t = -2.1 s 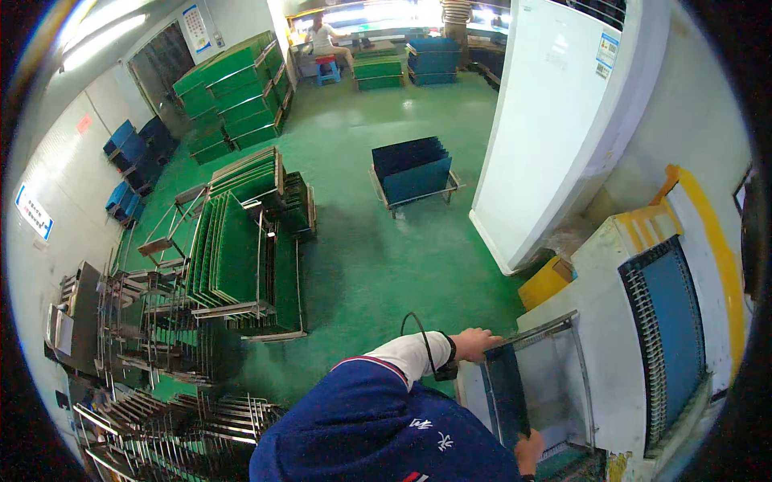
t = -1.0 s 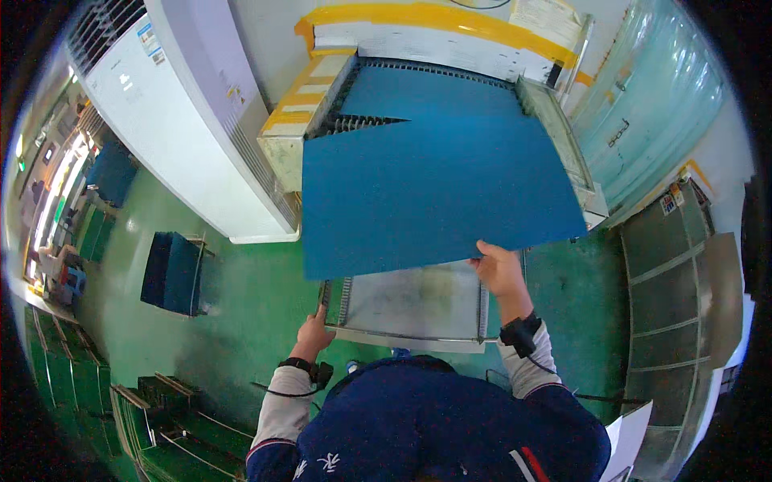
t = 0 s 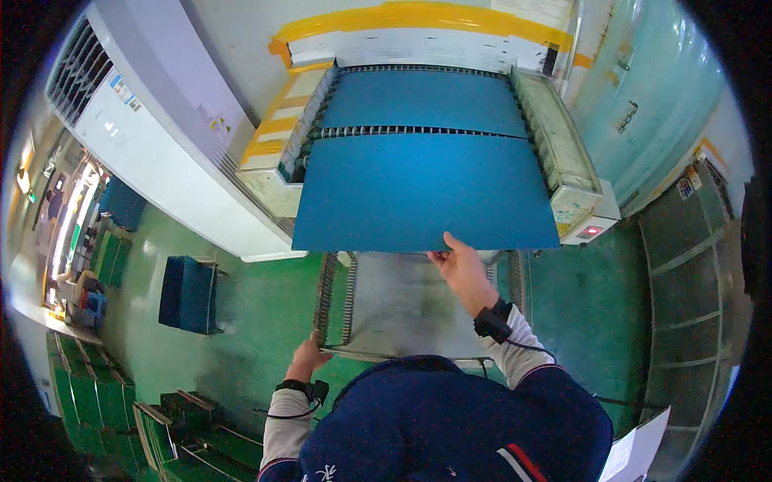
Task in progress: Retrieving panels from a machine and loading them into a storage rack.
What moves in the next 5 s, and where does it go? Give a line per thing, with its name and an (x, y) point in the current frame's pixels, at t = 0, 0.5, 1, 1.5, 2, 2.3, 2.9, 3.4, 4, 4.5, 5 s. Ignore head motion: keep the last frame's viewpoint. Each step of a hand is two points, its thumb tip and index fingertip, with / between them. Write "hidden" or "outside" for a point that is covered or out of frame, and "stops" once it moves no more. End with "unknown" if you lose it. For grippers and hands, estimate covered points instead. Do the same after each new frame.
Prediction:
large blue panel: (425, 190) (419, 163) (417, 155) (414, 157) (415, 156) (413, 154) (411, 149) (424, 176) stops
empty slotted metal rack: (420, 304) (420, 304) (420, 304) (420, 304) (420, 304) (420, 304) (420, 304) (420, 304) (424, 306) (421, 318) (420, 319)
left hand: (331, 357)/(316, 330) (332, 356)/(318, 331) (331, 358)/(317, 333) (332, 358)/(317, 332) (333, 358)/(319, 334) (333, 358)/(318, 334) (332, 358)/(317, 332) (325, 350)/(315, 330) (328, 323)/(316, 295) (319, 353)/(307, 324) (318, 358)/(304, 330)
right hand: (447, 234)/(446, 237) (443, 210)/(442, 211) (444, 200)/(440, 204) (443, 201)/(441, 205) (445, 198)/(439, 203) (444, 199)/(440, 202) (446, 194)/(437, 200) (507, 276)/(497, 288) (478, 363)/(474, 377) (485, 375)/(488, 384) (482, 378)/(485, 387)

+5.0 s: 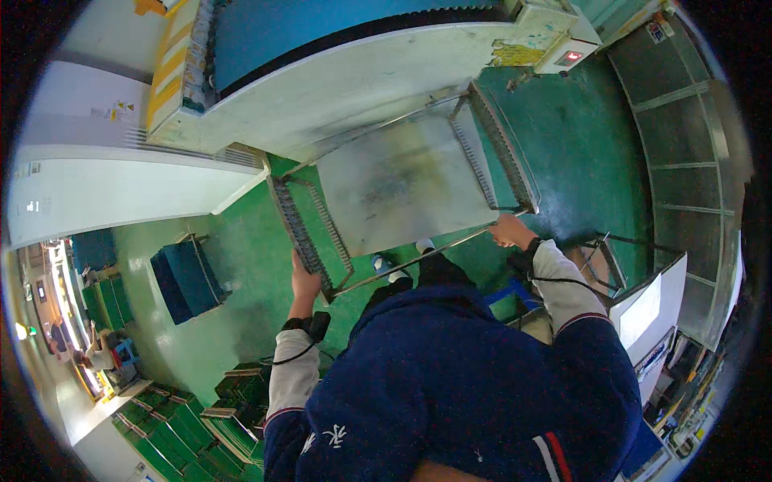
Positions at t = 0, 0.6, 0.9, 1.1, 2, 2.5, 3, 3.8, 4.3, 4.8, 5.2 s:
empty slotted metal rack: (404, 187) (399, 187) (400, 185) (401, 185) (400, 191) (399, 198) (389, 196) (394, 203) (387, 240) (379, 326) (380, 405)
left hand: (316, 270)/(291, 248) (317, 270)/(293, 247) (317, 270)/(292, 248) (317, 270)/(292, 248) (325, 284)/(311, 274) (335, 285)/(324, 278) (340, 284)/(323, 274) (337, 260)/(334, 257) (350, 309)/(340, 301) (401, 400)/(385, 399) (439, 433)/(432, 435)
right hand: (491, 230)/(497, 239) (487, 225)/(499, 233) (489, 221)/(501, 230) (490, 223)/(499, 231) (452, 132)/(458, 128) (437, 101)/(438, 94) (434, 99)/(440, 98) (438, 129)/(434, 112) (415, 173)/(409, 153) (392, 187)/(386, 163) (307, 299)/(301, 288)

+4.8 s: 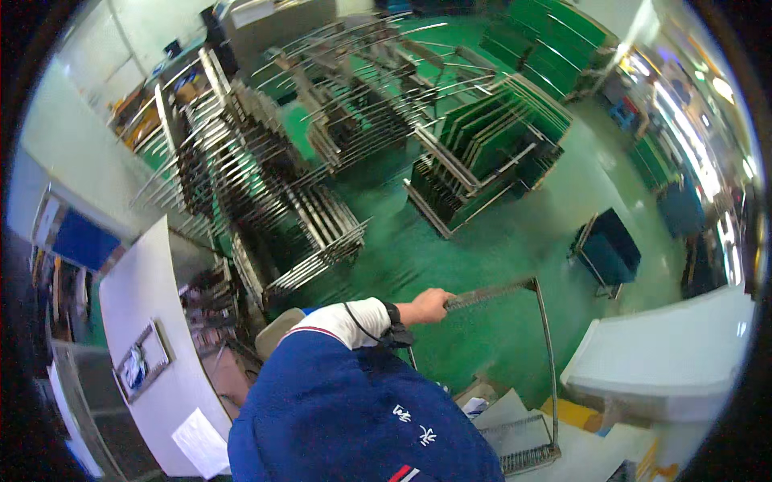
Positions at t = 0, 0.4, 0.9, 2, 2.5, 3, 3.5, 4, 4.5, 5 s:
empty slotted metal rack: (485, 380) (465, 299) (402, 221) (272, 227) (277, 234) (286, 238) (277, 241) (278, 234) (291, 228) (291, 228)
left hand: (441, 312)/(456, 303) (376, 273)/(379, 260) (323, 266)/(318, 259) (250, 259)/(248, 257) (254, 262)/(250, 262) (257, 262)/(250, 261) (256, 265)/(250, 265) (254, 266)/(249, 264) (276, 283)/(270, 280) (361, 270)/(360, 272)
right hand: (496, 466)/(501, 472) (547, 377)/(550, 378) (505, 220)/(509, 220) (290, 201)/(299, 203) (292, 212)/(299, 214) (315, 223)/(319, 224) (314, 217)/(318, 219) (325, 220)/(328, 222) (392, 265)/(393, 269) (483, 314)/(482, 318)

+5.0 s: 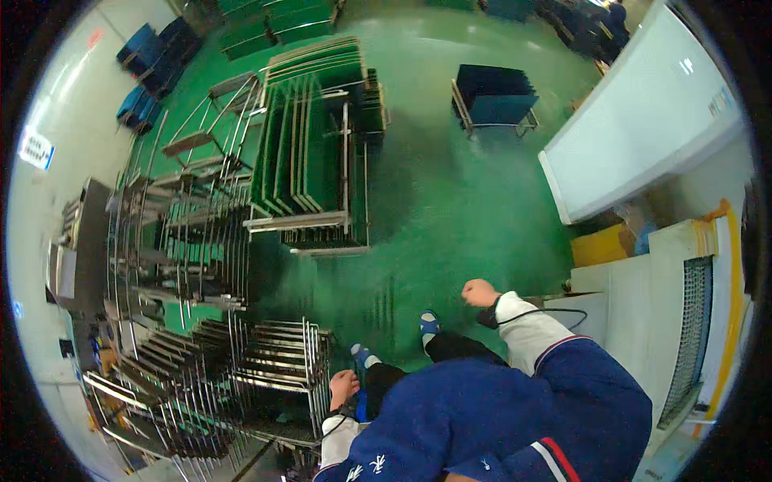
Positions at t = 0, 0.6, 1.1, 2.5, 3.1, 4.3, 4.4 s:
metal rack of dark blue panels: (495, 99) (495, 99) (495, 99) (495, 99) (499, 100) (507, 91) (508, 84)
left hand: (351, 372)/(351, 370) (361, 293)/(361, 292) (409, 189)/(407, 192) (469, 87)/(467, 93) (455, 90)/(452, 105) (463, 82)/(457, 86) (462, 69)/(460, 76)
right hand: (464, 297)/(466, 299) (595, 81)/(569, 80) (627, 28)/(598, 16) (556, 51)/(545, 57) (538, 99)/(536, 105) (552, 98)/(549, 99) (555, 95)/(552, 96)

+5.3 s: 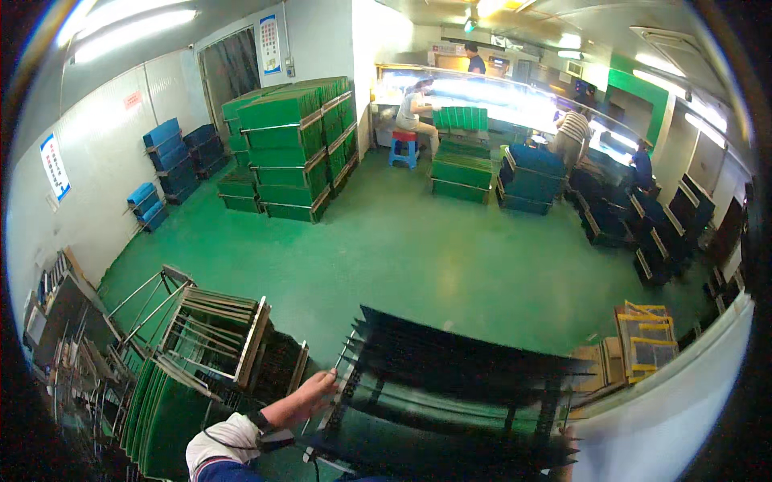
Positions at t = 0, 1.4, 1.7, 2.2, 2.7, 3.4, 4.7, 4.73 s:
metal rack of dark blue panels: (452, 404) outside hidden hidden hidden hidden hidden hidden
left hand: (338, 371)/(340, 379) outside outside unknown

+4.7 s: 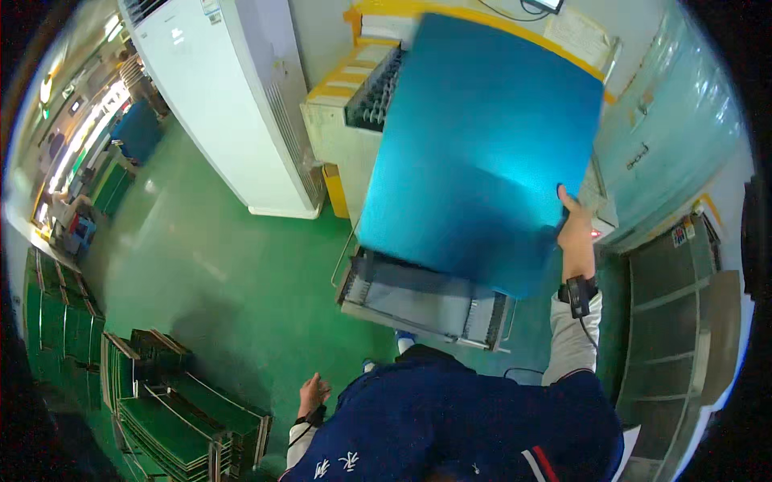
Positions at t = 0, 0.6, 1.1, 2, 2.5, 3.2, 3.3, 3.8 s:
shiny blue panel: (482, 154) (482, 100) (467, 91) (462, 82) stops
left hand: (317, 373)/(322, 376) (315, 381)/(319, 387) (319, 393)/(324, 399) (330, 378)/(333, 384) (318, 370)/(322, 374) (317, 390)/(324, 395) (318, 389)/(324, 394) (309, 394)/(315, 397)
right hand: (555, 195)/(557, 185) (488, 121)/(484, 125) (464, 121)/(471, 113) (447, 140)/(444, 133) (428, 277)/(422, 260) (438, 303)/(433, 284) (435, 299)/(432, 281) (441, 276)/(447, 270)

